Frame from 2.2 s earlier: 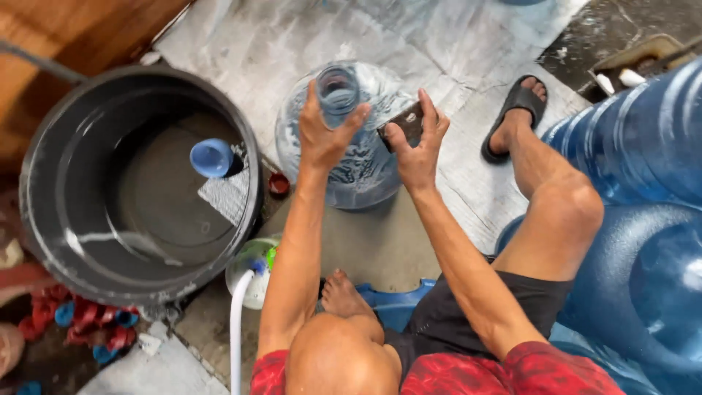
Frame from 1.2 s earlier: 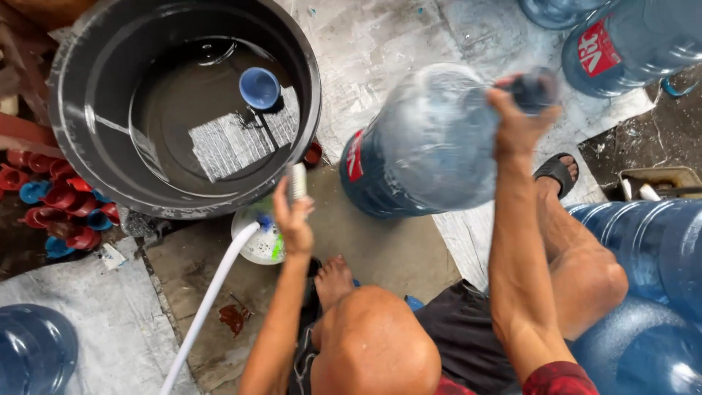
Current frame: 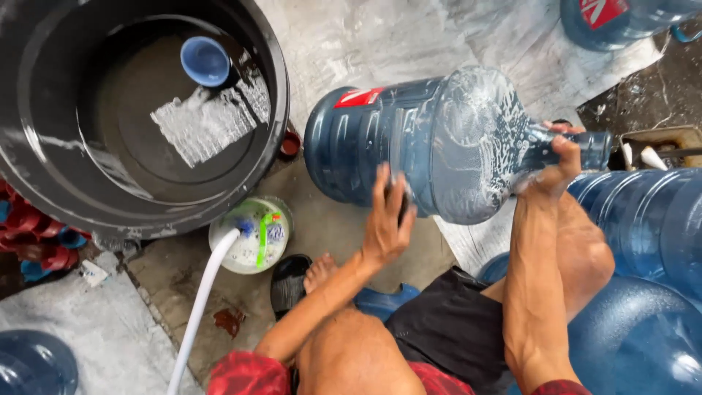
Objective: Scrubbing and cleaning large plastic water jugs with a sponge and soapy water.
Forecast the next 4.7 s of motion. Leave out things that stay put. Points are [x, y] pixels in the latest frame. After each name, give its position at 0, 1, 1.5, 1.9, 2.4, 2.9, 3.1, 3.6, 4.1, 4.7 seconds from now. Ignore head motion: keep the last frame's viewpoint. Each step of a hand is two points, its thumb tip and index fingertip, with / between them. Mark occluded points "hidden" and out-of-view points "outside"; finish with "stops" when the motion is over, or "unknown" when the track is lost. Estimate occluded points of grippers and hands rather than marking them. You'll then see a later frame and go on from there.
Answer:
soapy blue water jug with red label: [428, 146] [422, 168] [415, 175] [415, 172] [421, 170] [417, 192] [423, 189] [412, 187] [414, 180] [420, 176]
small dark scrub brush: [397, 197] [395, 173] [386, 171] [386, 156] [304, 141] [388, 153] [322, 157] [396, 134] [403, 161] [290, 146]
left hand: [414, 210]/[402, 177] [405, 187]/[401, 146] [406, 176]/[394, 132] [396, 171]/[407, 136] [316, 145]/[310, 128] [401, 160]/[403, 123] [331, 158]/[325, 144] [406, 142]/[410, 109] [420, 174]/[409, 128] [325, 164]/[313, 139]
right hand: [558, 140]/[574, 129] [553, 159]/[559, 152] [547, 167]/[575, 148] [554, 161]/[576, 148] [548, 161]/[568, 142] [538, 177]/[549, 151] [536, 167]/[547, 141] [539, 158]/[551, 142] [542, 153]/[557, 137] [550, 150]/[565, 134]

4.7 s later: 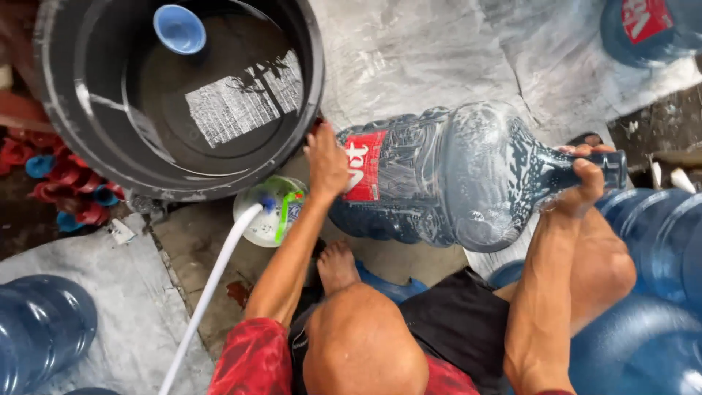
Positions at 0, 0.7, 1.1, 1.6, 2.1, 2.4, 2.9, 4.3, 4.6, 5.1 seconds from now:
soapy blue water jug with red label: [444, 178] [454, 155] [442, 149] [441, 154] [434, 145] [416, 145] [432, 105] stops
small dark scrub brush: [321, 134] [340, 151] [365, 164] [367, 171] [356, 167] [341, 162] [318, 197] [303, 215] [300, 209] [300, 215]
black slide sandal: [587, 143] [587, 143] [587, 143] [587, 143] [587, 143] [587, 143] [587, 143] [509, 311] [501, 328] hidden
left hand: [353, 155]/[343, 129] [355, 157]/[343, 136] [379, 174]/[365, 134] [378, 182]/[364, 140] [368, 177]/[349, 138] [349, 173]/[341, 136] [325, 208]/[320, 176] [311, 201]/[302, 177] [306, 209]/[295, 187] [308, 218]/[293, 200]
right hand: [582, 166]/[599, 151] [584, 153]/[602, 149] [554, 141]/[576, 133] [565, 154]/[590, 150] [552, 139]/[557, 133] [491, 130]/[528, 114] [495, 141]/[522, 78] [480, 337]/[515, 310] [472, 350]/[491, 334] [532, 192]/[557, 157]

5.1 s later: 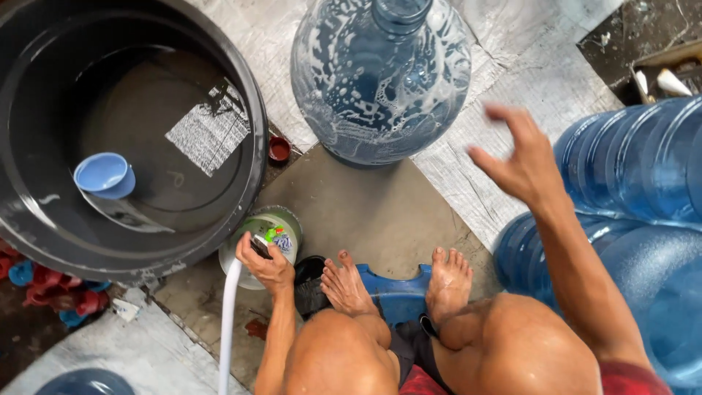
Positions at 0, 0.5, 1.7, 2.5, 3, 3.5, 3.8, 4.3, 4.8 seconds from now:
soapy blue water jug with red label: [380, 75] [399, 69] [420, 181] [416, 174] [416, 174] [416, 170] [411, 161] [413, 158] [407, 153]
small dark scrub brush: [261, 247] [249, 245] [270, 251] [387, 118] [389, 91] [381, 93] [384, 106] [392, 152] [400, 175]
left hand: [270, 246]/[249, 234] [260, 244]/[234, 234] [276, 252]/[277, 251] [394, 129]/[388, 95] [392, 100]/[385, 81] [387, 100]/[382, 77] [396, 118]/[390, 86] [402, 164]/[406, 130] [423, 190]/[412, 156]
right hand: [474, 153]/[487, 108] outside [537, 161]/[535, 160] [410, 161]/[406, 132] [414, 163]/[418, 130] [412, 156]/[411, 126] [418, 124]/[412, 103] [419, 114]/[413, 98] [431, 108]/[421, 94]

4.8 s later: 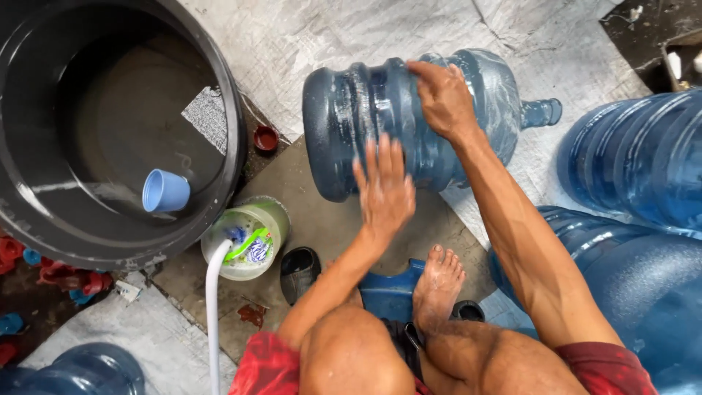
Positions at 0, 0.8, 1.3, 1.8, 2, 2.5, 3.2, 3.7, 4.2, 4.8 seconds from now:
small dark scrub brush: [384, 162] [360, 179] [363, 163] [371, 122] [363, 190] [426, 103] [416, 89] [388, 198] [399, 195] [459, 108]
left hand: [410, 179]/[395, 143] [373, 187]/[359, 164] [375, 172]/[370, 144] [382, 139]/[372, 97] [369, 197]/[364, 174] [439, 118]/[440, 75] [424, 106]/[423, 56] [396, 207]/[395, 190] [410, 206]/[402, 182] [464, 125]/[479, 77]
right hand: [421, 84]/[410, 67] [430, 98]/[416, 76] [434, 95]/[424, 68] [435, 93]/[423, 70] [431, 96]/[421, 72] [450, 126]/[461, 98] [450, 128]/[460, 98] [454, 113]/[462, 86] [502, 100]/[519, 82] [491, 120]/[511, 100]

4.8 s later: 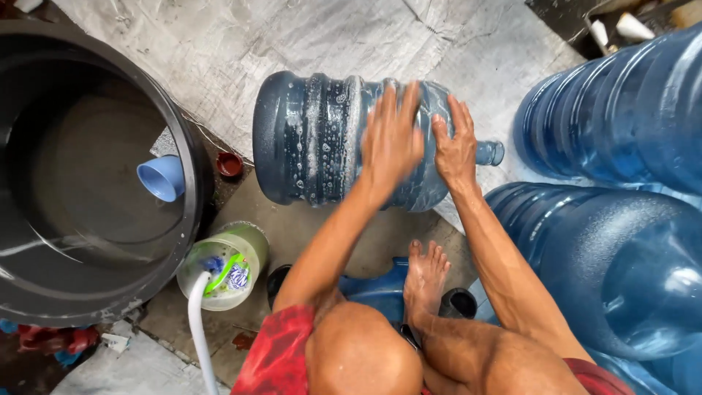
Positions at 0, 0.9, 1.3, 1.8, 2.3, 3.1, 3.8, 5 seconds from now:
soapy blue water jug with red label: [360, 142] [361, 125] [363, 120] [365, 115] [366, 119] [365, 115] [376, 110] [396, 130]
small dark scrub brush: [404, 112] [391, 177] [397, 97] [376, 133] [355, 190] [321, 113] [249, 104] [311, 100]
left hand: [411, 127]/[415, 80] [401, 186]/[400, 161] [409, 115]/[406, 75] [400, 143]/[387, 115] [371, 201]/[369, 180] [341, 129]/[329, 93] [295, 114]/[225, 76] [319, 112]/[300, 77]
right hand: [434, 118]/[449, 97] [424, 99]/[446, 70] [425, 94]/[444, 63] [428, 84]/[444, 54] [420, 84]/[443, 58] [434, 89]/[445, 66] [496, 137]/[473, 126] [580, 48]/[586, 37]

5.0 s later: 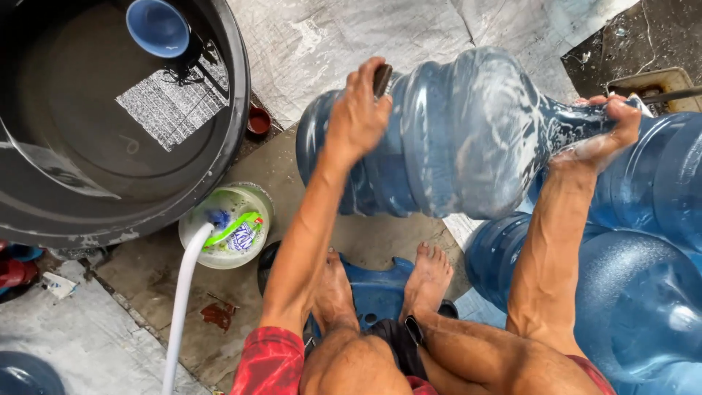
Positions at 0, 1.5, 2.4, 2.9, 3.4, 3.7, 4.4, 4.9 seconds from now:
soapy blue water jug with red label: [433, 137] [429, 133] [435, 126] [421, 139] [414, 142] [412, 152] [429, 152] [394, 175]
small dark scrub brush: [381, 80] [401, 154] [421, 45] [427, 54] [417, 127] [430, 57] [372, 88] [369, 177]
left hand: [384, 94]/[379, 55] [421, 164]/[408, 131] [432, 64]/[422, 22] [431, 65]/[424, 32] [434, 149]/[421, 98] [439, 77]/[437, 34] [378, 102]/[372, 66] [383, 185]/[386, 155]
right hand: [619, 108]/[622, 102] [610, 131]/[617, 123] [622, 139]/[616, 141] [599, 143]/[607, 135] [594, 142]/[601, 131] [593, 134]/[606, 121] [599, 138]/[596, 142] [509, 174]/[503, 178]

